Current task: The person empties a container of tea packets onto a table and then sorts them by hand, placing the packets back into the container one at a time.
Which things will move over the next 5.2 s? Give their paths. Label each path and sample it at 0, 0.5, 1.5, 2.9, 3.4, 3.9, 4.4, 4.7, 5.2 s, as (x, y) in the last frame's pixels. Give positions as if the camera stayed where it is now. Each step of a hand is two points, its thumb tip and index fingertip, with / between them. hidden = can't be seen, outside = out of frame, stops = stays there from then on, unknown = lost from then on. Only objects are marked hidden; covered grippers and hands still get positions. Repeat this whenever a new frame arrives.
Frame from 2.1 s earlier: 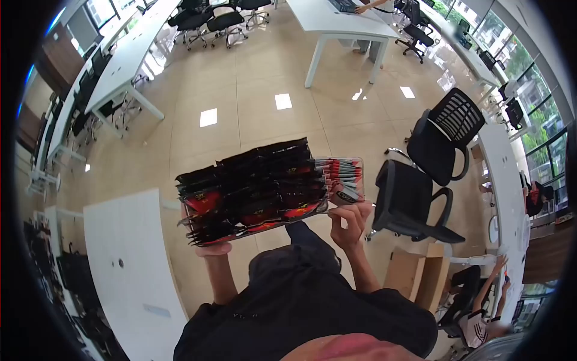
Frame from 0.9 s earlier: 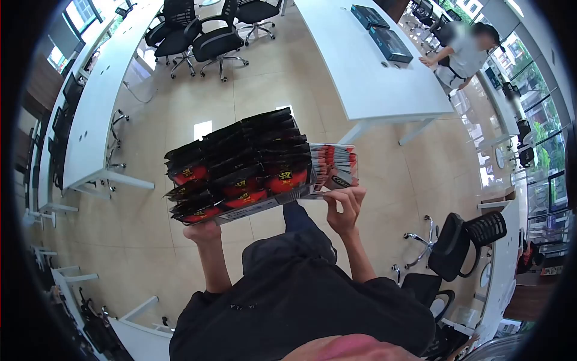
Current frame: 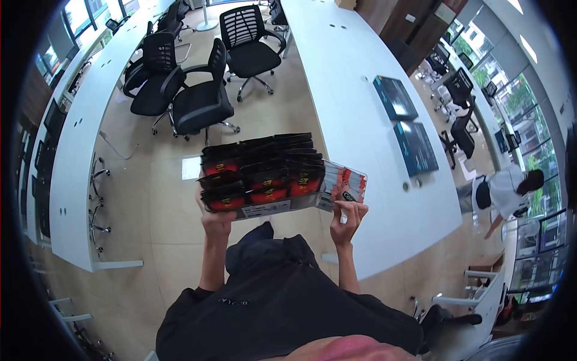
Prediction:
clear plastic coffee sachet bin: (263, 191) (285, 37) (322, 21) (326, 42) (320, 32) (294, 19) (293, 8) stops
clear plastic tea packet bin: (343, 187) (337, 106) (337, 75) (335, 70) (339, 73) (329, 60) (325, 58) (330, 58) (330, 58)
bunch of black and red coffee sachets: (261, 167) (279, 103) (311, 69) (319, 64) stops
bunch of pink tea packets: (344, 182) (339, 103) (339, 75) (338, 70) (341, 73) (329, 58) stops
left hand: (224, 217)/(209, 179) (258, 90)/(252, 68) (304, 39)/(308, 36) (314, 50)/(313, 66) (301, 43)/(306, 56) (279, 36)/(282, 48) (280, 23)/(283, 33) stops
right hand: (337, 206)/(337, 204) (331, 123)/(329, 117) (334, 82)/(335, 80) (330, 74)/(333, 71) (335, 78)/(338, 76) (332, 65)/(336, 65) (326, 60)/(328, 64) (329, 60)/(329, 62) (331, 62)/(328, 62)

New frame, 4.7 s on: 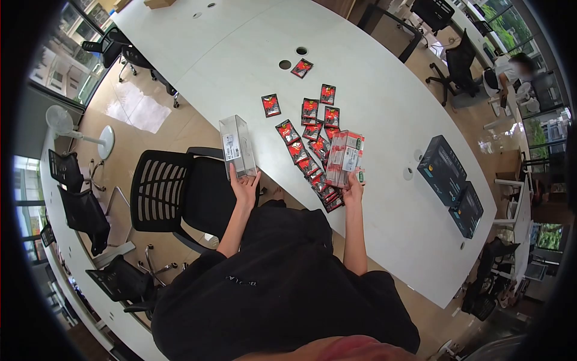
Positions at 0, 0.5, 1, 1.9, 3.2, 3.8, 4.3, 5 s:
clear plastic coffee sachet bin: (238, 147) (237, 142) (237, 139) (250, 127) (257, 129) stops
clear plastic tea packet bin: (344, 159) (349, 163) (347, 164) (353, 148) (360, 143) (353, 149) (350, 158) (344, 155)
left hand: (231, 165)/(245, 166) (227, 158)/(240, 159) (227, 154)/(239, 155) (257, 141)/(230, 143) (237, 185)/(237, 190) (307, 139)/(321, 146) (327, 166)/(333, 174) (321, 168)/(314, 170)
right hand: (351, 170)/(349, 168) (357, 174)/(352, 175) (355, 176)/(348, 179) (353, 169)/(353, 167) (355, 163)/(353, 164) (355, 171)/(346, 166) (357, 182)/(357, 175) (343, 137)/(357, 161)

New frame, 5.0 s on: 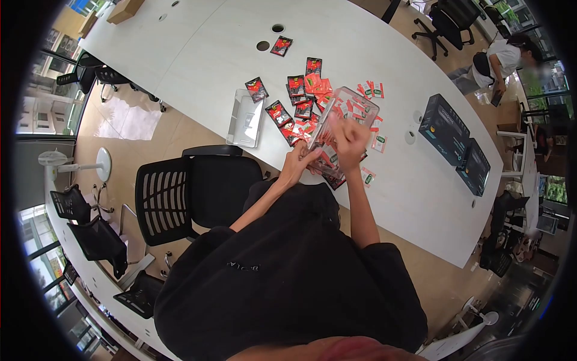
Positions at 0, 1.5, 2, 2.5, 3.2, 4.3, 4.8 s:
clear plastic tea packet bin: (341, 128) (385, 165) (385, 201) stops
black mesh-back office chair: (195, 195) (195, 195) (195, 195) (195, 195) (206, 178) (215, 147) (216, 148)
left hand: (318, 150)/(312, 152) (273, 175)/(265, 182) (246, 181)/(243, 184) (243, 203)/(238, 204) (227, 176)/(216, 164) (221, 152)/(219, 132) (267, 159)/(268, 155)
right hand: (336, 117)/(355, 140) (368, 182)/(385, 175) (367, 209)/(380, 205) (366, 206)/(379, 202) (285, 263)/(286, 262) (236, 240)/(241, 246) (248, 243)/(247, 244)

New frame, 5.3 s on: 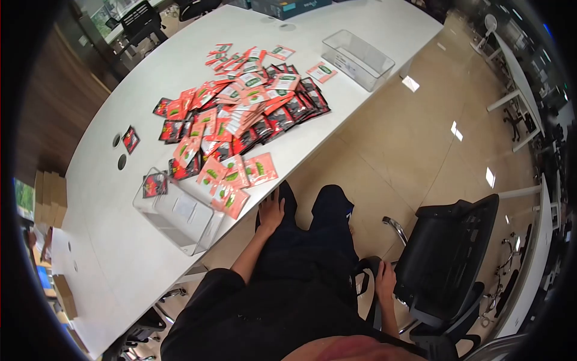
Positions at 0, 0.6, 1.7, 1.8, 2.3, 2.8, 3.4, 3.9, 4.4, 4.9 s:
black mesh-back office chair: (365, 275) (213, 320) stops
left hand: (283, 201)/(274, 183) (254, 211)/(241, 210) (228, 242)/(221, 238) (225, 249)/(225, 248) (230, 281)/(228, 281) stops
right hand: (383, 262)/(383, 264) (298, 218)/(304, 204) (270, 227)/(270, 222) (266, 228)/(266, 223) (255, 231)/(256, 222) (230, 206)/(232, 181) (225, 167)/(221, 158) (218, 194)/(207, 174) (230, 176)/(232, 157) (236, 167)/(230, 155)

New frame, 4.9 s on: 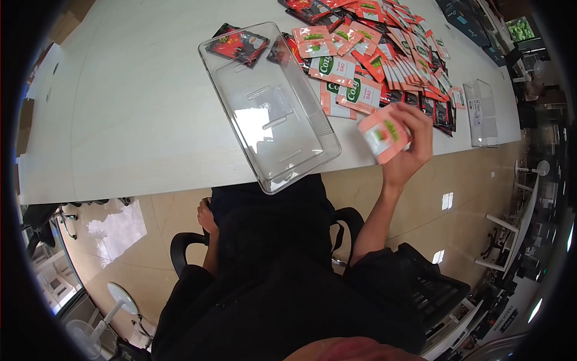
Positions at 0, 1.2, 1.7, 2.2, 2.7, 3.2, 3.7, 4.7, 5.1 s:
pink Cozy tea packet: (384, 134) (424, 82) hidden hidden hidden hidden hidden hidden hidden
small stack of pink tea packets: (403, 72) (424, 80) (424, 82) (434, 78) (432, 77) (423, 62) (407, 61) (399, 59) (403, 65)
right hand: (384, 119)/(396, 107) (422, 80)/(429, 59) (424, 78)/(430, 66) (434, 77)/(443, 67) (433, 79)/(443, 76) (407, 83)/(427, 61) (399, 99)/(395, 72) (393, 111)/(391, 75) (401, 90)/(399, 81)

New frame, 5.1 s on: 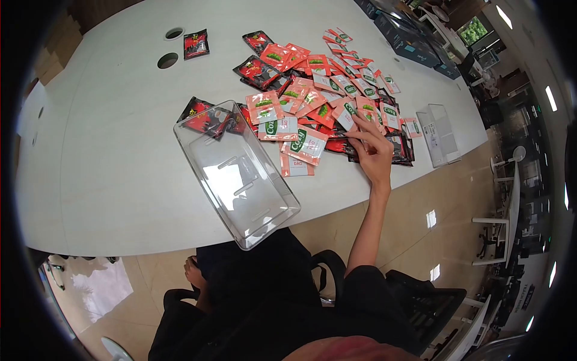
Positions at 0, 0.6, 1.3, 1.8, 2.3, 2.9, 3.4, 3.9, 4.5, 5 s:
small stack of pink tea packets: (352, 115) (370, 113) (359, 119) (372, 116) (366, 124) (376, 124) (361, 124) (357, 121) (370, 119) (376, 123)
right hand: (352, 139)/(349, 131) (361, 131)/(370, 116) (355, 136)/(364, 118) (376, 126)/(385, 114) (351, 137)/(362, 117) (367, 132)/(378, 115) (376, 135)/(377, 116) (358, 132)/(375, 114) (364, 132)/(376, 118) (370, 131)/(399, 113)

